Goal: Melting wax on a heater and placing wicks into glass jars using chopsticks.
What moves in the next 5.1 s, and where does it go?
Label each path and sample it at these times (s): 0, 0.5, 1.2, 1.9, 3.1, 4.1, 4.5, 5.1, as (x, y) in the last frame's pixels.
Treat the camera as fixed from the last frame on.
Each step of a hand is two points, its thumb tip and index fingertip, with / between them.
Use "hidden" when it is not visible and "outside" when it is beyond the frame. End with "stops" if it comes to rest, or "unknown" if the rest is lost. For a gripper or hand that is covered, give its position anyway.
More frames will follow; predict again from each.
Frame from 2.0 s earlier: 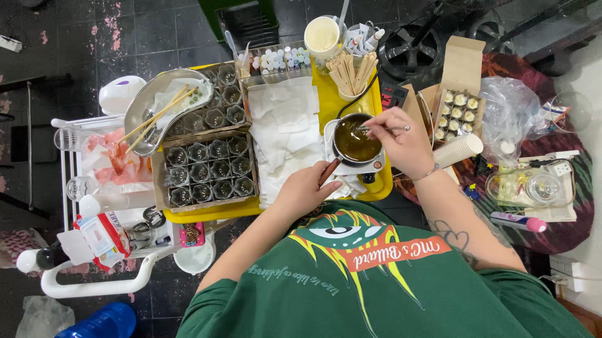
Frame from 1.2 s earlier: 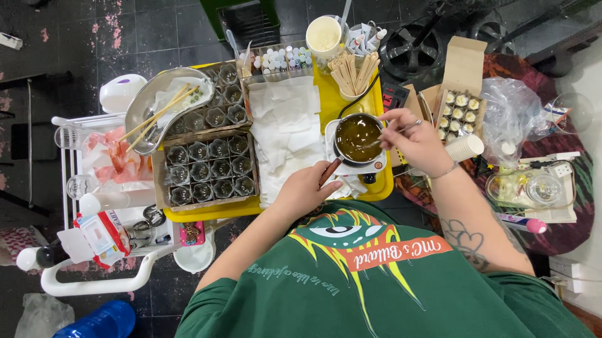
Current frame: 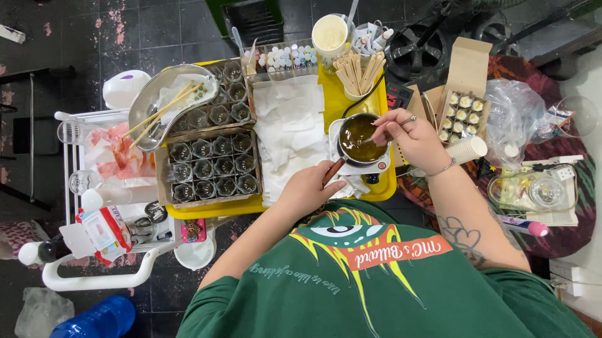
thin metal stirring rod: (388, 131) (391, 126) (408, 123) (394, 126) (382, 135) (394, 141) (393, 117) (383, 123)
left hand: (344, 183)/(332, 171) (344, 183)/(332, 171) (350, 173)/(342, 161) (342, 163)/(331, 154) stops
right hand: (389, 123)/(379, 126) (391, 125)/(381, 127) (410, 125)/(400, 125) (387, 122)/(383, 118) (379, 136)/(374, 131) (391, 136)/(386, 134) (390, 114)/(384, 110) (379, 115)/(374, 115)

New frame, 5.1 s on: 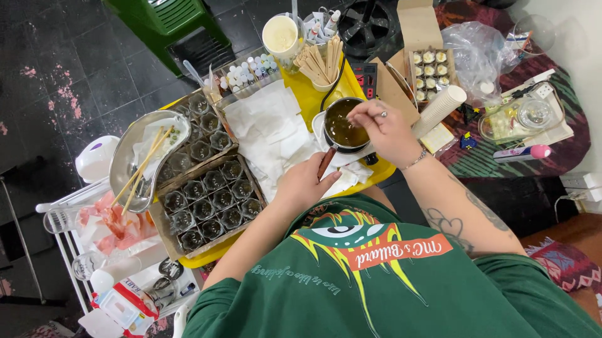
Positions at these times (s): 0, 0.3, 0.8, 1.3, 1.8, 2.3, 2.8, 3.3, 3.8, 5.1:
thin metal stirring rod: (365, 121) (379, 118) (362, 102) (354, 120) (366, 113) (381, 121) (393, 116) (386, 123) (378, 132) (378, 128)
right hand: (358, 115)/(354, 117) (374, 109)/(370, 109) (365, 98)/(357, 101) (349, 118)/(345, 122) (364, 113)/(357, 117) (382, 116)/(374, 120) (393, 116)/(385, 120) (386, 123)/(380, 123) (377, 134)/(369, 133) (372, 126)/(365, 123)

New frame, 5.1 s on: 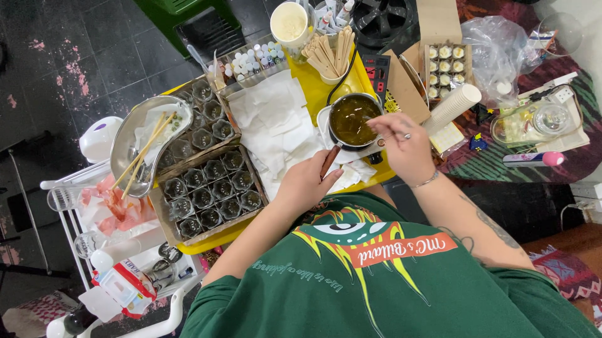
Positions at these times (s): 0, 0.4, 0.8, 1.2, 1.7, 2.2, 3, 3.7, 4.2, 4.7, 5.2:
thin metal stirring rod: (386, 129) (380, 138) (406, 120) (426, 120) (433, 124) (444, 116) (434, 114) (437, 118) (437, 118) (457, 116) (424, 105)
right hand: (379, 126)/(373, 124) (378, 136)/(368, 136) (405, 118)/(398, 116) (459, 119)/(447, 112) (462, 115)/(457, 111) (484, 104)/(475, 99) (462, 97)/(455, 96) (463, 108)/(468, 103) (462, 108)/(469, 107) (492, 104)/(496, 97) (478, 80)/(458, 93)

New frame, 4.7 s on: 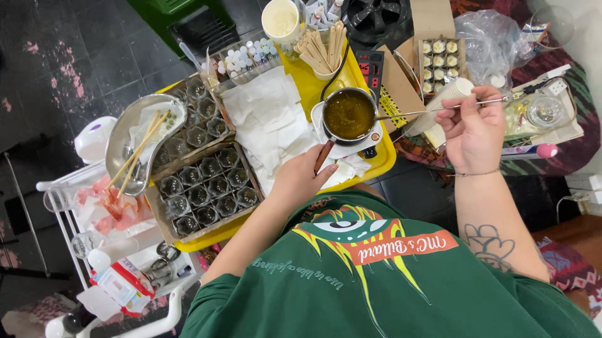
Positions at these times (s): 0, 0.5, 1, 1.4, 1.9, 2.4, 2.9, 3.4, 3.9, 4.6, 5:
thin metal stirring rod: (439, 109) (407, 99) (413, 101) (383, 94) (380, 68) (374, 80) (379, 76) (381, 75) (388, 80) (401, 90) (400, 91)
left hand: (335, 167)/(324, 149) (328, 173)/(311, 155) (306, 162)/(297, 149) (372, 113)/(370, 102) (366, 94)/(363, 90) (361, 102)/(358, 97) (369, 112)/(366, 107) (362, 122)/(360, 116) (338, 114)/(335, 104) (315, 127)/(292, 98) (300, 135)/(296, 110)
right hand: (472, 96)/(476, 90) (458, 73)/(439, 86) (433, 81)/(422, 83) (383, 90)/(380, 84) (415, 37)/(395, 31) (395, 80)/(385, 71) (381, 70)/(380, 72) (385, 61)/(382, 64) (396, 60)/(392, 64) (416, 68)/(412, 72) (417, 70)/(413, 74)

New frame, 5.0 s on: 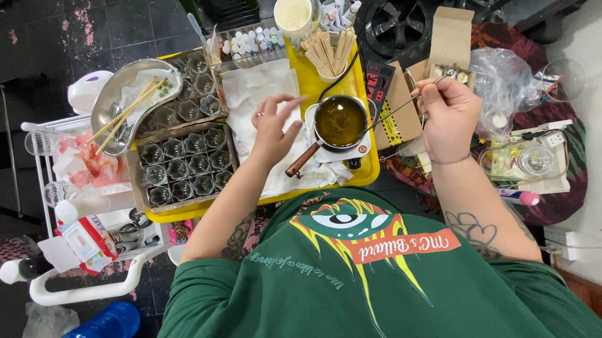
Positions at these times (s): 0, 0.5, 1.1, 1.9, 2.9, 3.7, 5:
thin metal stirring rod: (406, 102) (404, 106) (410, 99) (417, 101) (248, 153) (250, 154) (261, 166)
pair of wooden chopsticks: (126, 113) (126, 113) (126, 113) (126, 113) (126, 113) (126, 113) (166, 122)
left hand: (300, 126)/(301, 101) (295, 136)/(312, 126) (244, 120)/(291, 116) (225, 135)/(266, 135) (177, 152)/(213, 144) (192, 162)/(207, 149) (169, 144)/(183, 148)
right hand: (426, 84)/(422, 87) (423, 89)/(418, 91) (449, 84)/(453, 82) (454, 101)/(460, 104) (261, 186)/(252, 180) (264, 192)/(247, 186) (240, 191)/(219, 192)

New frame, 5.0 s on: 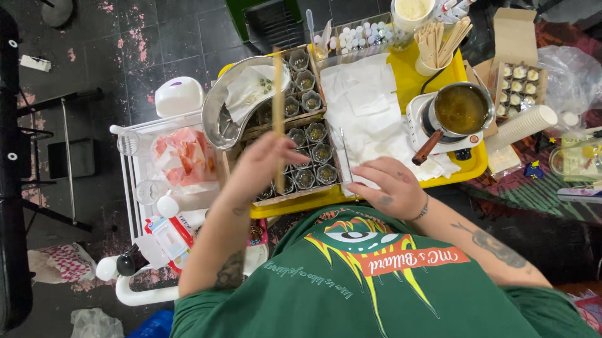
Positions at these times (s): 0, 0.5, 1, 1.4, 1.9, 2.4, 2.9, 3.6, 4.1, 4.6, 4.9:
pair of wooden chopsticks: (278, 122) (355, 142) (527, 114) (528, 122) (514, 116) (499, 123) (521, 128) (497, 120) (507, 116) (513, 125) (498, 120)
kidney-shaped steel tray: (240, 95) (240, 95) (238, 96) (236, 96) (234, 94) (290, 107) (338, 117) (343, 121) stops
left hand: (284, 141)/(292, 146) (334, 161)/(349, 155) (213, 130)/(202, 130) (213, 129)/(214, 128) (211, 133)/(208, 125) (259, 147)/(251, 137) (302, 152)/(299, 144) (310, 155)/(306, 149) stops
right hand: (357, 185)/(348, 184) (337, 205)/(330, 186) (545, 113)/(537, 119) (539, 102)/(528, 118) (510, 108)/(514, 115) (500, 120)/(498, 126) (513, 134)/(514, 131) (538, 95)/(518, 107) (569, 90)/(543, 105) (507, 126)/(508, 126) (532, 100)/(516, 110)

